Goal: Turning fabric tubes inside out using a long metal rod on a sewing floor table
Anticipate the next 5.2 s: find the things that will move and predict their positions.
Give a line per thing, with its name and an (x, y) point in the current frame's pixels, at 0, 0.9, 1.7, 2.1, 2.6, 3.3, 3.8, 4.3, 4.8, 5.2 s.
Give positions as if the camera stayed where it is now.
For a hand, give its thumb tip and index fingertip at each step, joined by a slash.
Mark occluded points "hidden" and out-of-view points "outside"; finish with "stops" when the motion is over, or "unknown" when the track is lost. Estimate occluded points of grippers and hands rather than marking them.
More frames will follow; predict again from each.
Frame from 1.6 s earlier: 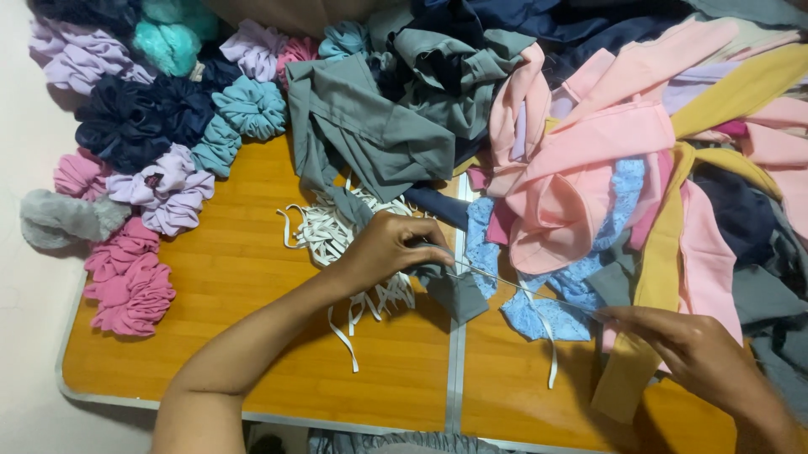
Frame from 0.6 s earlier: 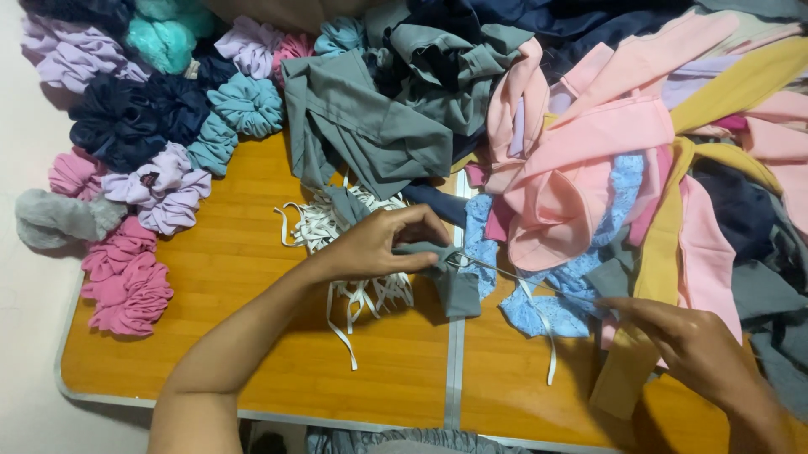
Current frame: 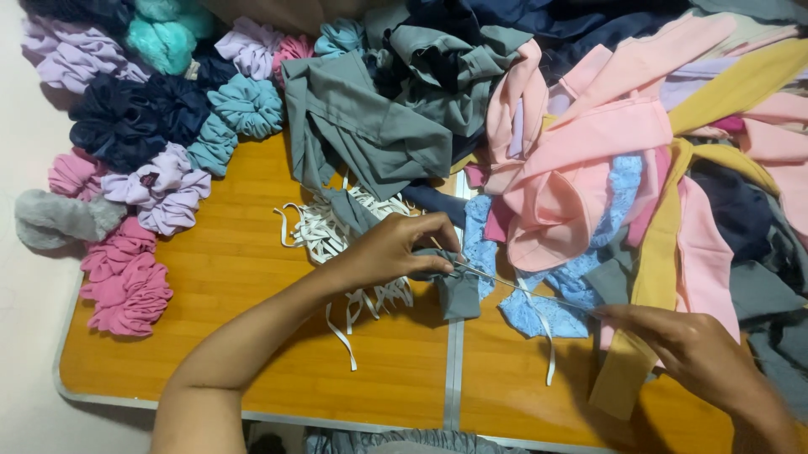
long grey fabric tube: (357, 158) (361, 158) (368, 160) (371, 159) (369, 160) (366, 168) (371, 187) (370, 193) stops
long thin metal rod: (583, 308) (622, 320) (626, 322) (628, 323) (626, 321) (624, 324) (620, 325) (618, 331) (617, 326) (614, 332)
left hand: (453, 273)/(453, 255) (493, 311)/(502, 248) (444, 266)/(432, 250) (444, 262)/(462, 260) (463, 270)/(455, 248) (491, 294)/(486, 263) (467, 281)/(463, 259) (455, 332)/(480, 284) (473, 308)/(476, 289) (472, 306)/(468, 291)
right hand: (626, 332)/(597, 318) (504, 304)/(466, 285) (548, 298)/(498, 277) (541, 292)/(494, 271) (543, 280)/(497, 262) (514, 295)/(498, 257) (540, 307)/(511, 283) (549, 326)/(517, 309) (551, 330)/(520, 306) (540, 319)/(517, 296)

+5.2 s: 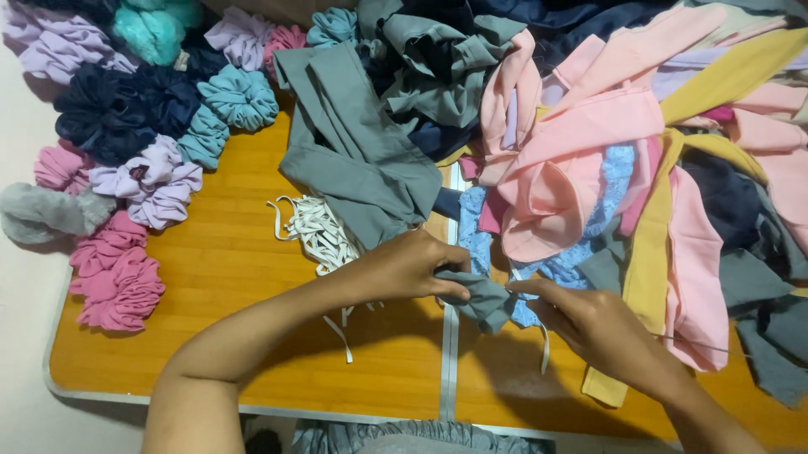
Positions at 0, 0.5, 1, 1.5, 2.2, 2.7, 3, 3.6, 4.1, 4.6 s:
long grey fabric tube: (361, 189) (364, 192) (363, 192) (364, 191) (364, 192) (361, 192) (364, 190) (365, 194) (374, 178) (376, 195)
long thin metal rod: (606, 322) (609, 326) (588, 314) (590, 316) (591, 318) (592, 323) (593, 319) (649, 285) (608, 275) (606, 295)
left hand: (466, 299)/(462, 283) (480, 309)/(477, 290) (463, 295)/(452, 271) (468, 273)/(459, 257) (456, 282)/(485, 264) (489, 311)/(506, 258) (444, 285)/(422, 261) (499, 253)/(503, 243) (446, 240)/(490, 246) (483, 279)/(471, 278)
right hand: (534, 310)/(511, 288) (511, 315)/(502, 277) (571, 321)/(555, 303) (572, 320)/(556, 312) (573, 321)/(551, 307) (548, 320)/(529, 306) (578, 325)/(554, 308) (682, 320)/(649, 287) (659, 300)/(598, 271) (667, 336)/(603, 291)

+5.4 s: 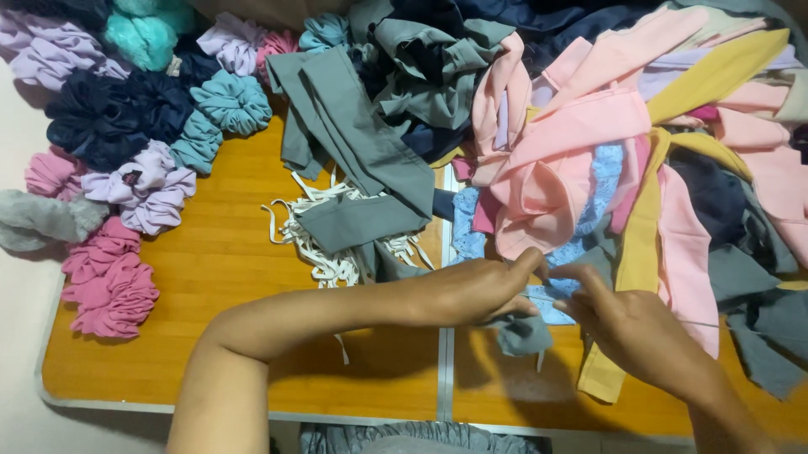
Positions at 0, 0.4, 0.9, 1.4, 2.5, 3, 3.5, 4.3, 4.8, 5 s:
long grey fabric tube: (366, 217) (362, 210) (371, 222) (370, 227) (473, 261) (440, 163) (456, 233) (369, 196) (367, 211) (361, 205)
long thin metal rod: (600, 300) (595, 309) (599, 310) (603, 312) (654, 328) (693, 298) (641, 296) (627, 285) (624, 297) (653, 300)
left hand: (528, 313)/(534, 278) (452, 291)/(437, 265) (501, 300)/(493, 287) (482, 254)/(518, 220) (458, 260)/(436, 260) (236, 100)/(236, 84) (432, 217)/(457, 182) (463, 280)/(475, 266) (476, 278)/(481, 201) (442, 273)/(437, 253)
right hand: (564, 311)/(557, 275) (591, 323)/(586, 302) (582, 318)/(583, 286) (571, 314)/(551, 280) (641, 305)/(572, 288) (690, 274)/(639, 246) (613, 275)/(568, 260) (539, 276)/(502, 253) (532, 277)/(487, 273) (562, 279)/(520, 269)

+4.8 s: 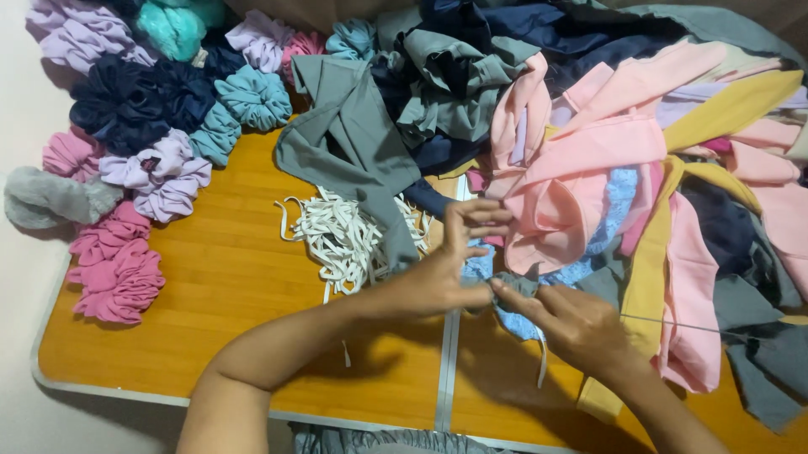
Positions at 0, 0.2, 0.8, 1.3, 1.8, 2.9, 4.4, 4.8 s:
long grey fabric tube: (385, 214) (379, 208) (443, 203) (438, 212) (383, 213) (386, 218) (394, 246) (360, 252)
long thin metal rod: (634, 317) (663, 322) hidden hidden (664, 314) (650, 313) (666, 345) (657, 337)
left hand: (490, 289)/(500, 213) (456, 281)/(451, 261) (245, 143)/(251, 132) (263, 163)/(266, 118) (486, 268)/(471, 255) (496, 281)/(486, 266) (576, 331)/(571, 287) (480, 260)/(497, 236)
right hand: (543, 291)/(499, 284) (572, 295)/(532, 282) (677, 284)/(629, 266) (690, 280)/(646, 260) (610, 289)/(575, 276) (609, 324)/(598, 301) (585, 317)/(577, 279) (599, 314)/(549, 301)

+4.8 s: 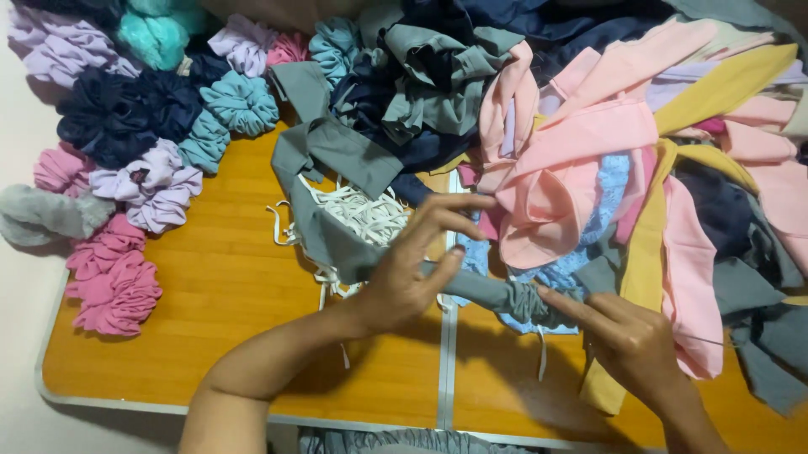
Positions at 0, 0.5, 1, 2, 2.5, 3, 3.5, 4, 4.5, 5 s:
long grey fabric tube: (353, 252) (358, 223) (392, 248) (458, 225) (470, 213) (500, 264) (403, 259) (467, 258) (478, 259) (400, 264)
long thin metal rod: (656, 325) (654, 320) (659, 321) hidden hidden hidden (671, 320) (665, 317) stops
left hand: (469, 255)/(485, 230) (460, 266)/(436, 265) (564, 294)/(560, 259) (280, 159)/(295, 143) (297, 179)/(291, 117) (479, 268)/(457, 255) (592, 320)/(572, 250) (455, 239)/(447, 236) (449, 266)/(431, 249) (572, 303)/(554, 226)
right hand: (597, 304)/(546, 293) (613, 300)/(573, 283) (576, 291)/(556, 267) (674, 304)/(659, 287) (689, 292)/(663, 276) (659, 296)/(605, 283) (583, 298)/(570, 266) (602, 300)/(581, 275) (608, 289)/(571, 274) (574, 296)/(541, 276)

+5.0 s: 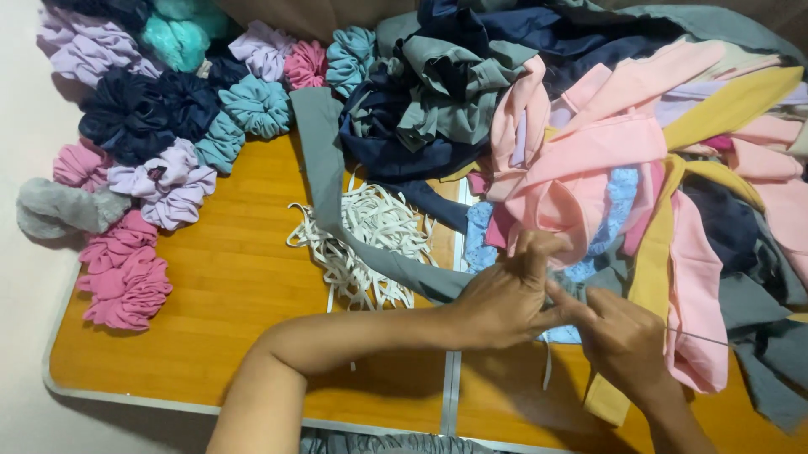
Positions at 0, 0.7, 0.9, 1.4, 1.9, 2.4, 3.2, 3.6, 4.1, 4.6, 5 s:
long grey fabric tube: (410, 272) (490, 238) (500, 227) (505, 215) (488, 245) (499, 226) (473, 196) (485, 230) (412, 234) (463, 276) (403, 240)
left hand: (582, 314)/(564, 239) (350, 219)/(361, 205) (324, 148)/(336, 152) (317, 152)/(302, 112) (434, 202)/(459, 202) (333, 147)/(327, 115) (285, 146)/(302, 160) (456, 224)/(473, 185) (522, 303)/(507, 279) (501, 268)/(475, 219) (537, 304)/(517, 260)
right hand: (581, 308)/(549, 288) (686, 325)/(652, 299) (697, 317)/(689, 306) (707, 308)/(691, 299) (676, 311)/(632, 292) (723, 316)/(715, 304) (703, 290)/(676, 277) (689, 289)/(637, 281) (619, 305)/(579, 293) (601, 309)/(584, 293) (578, 303)/(563, 281)

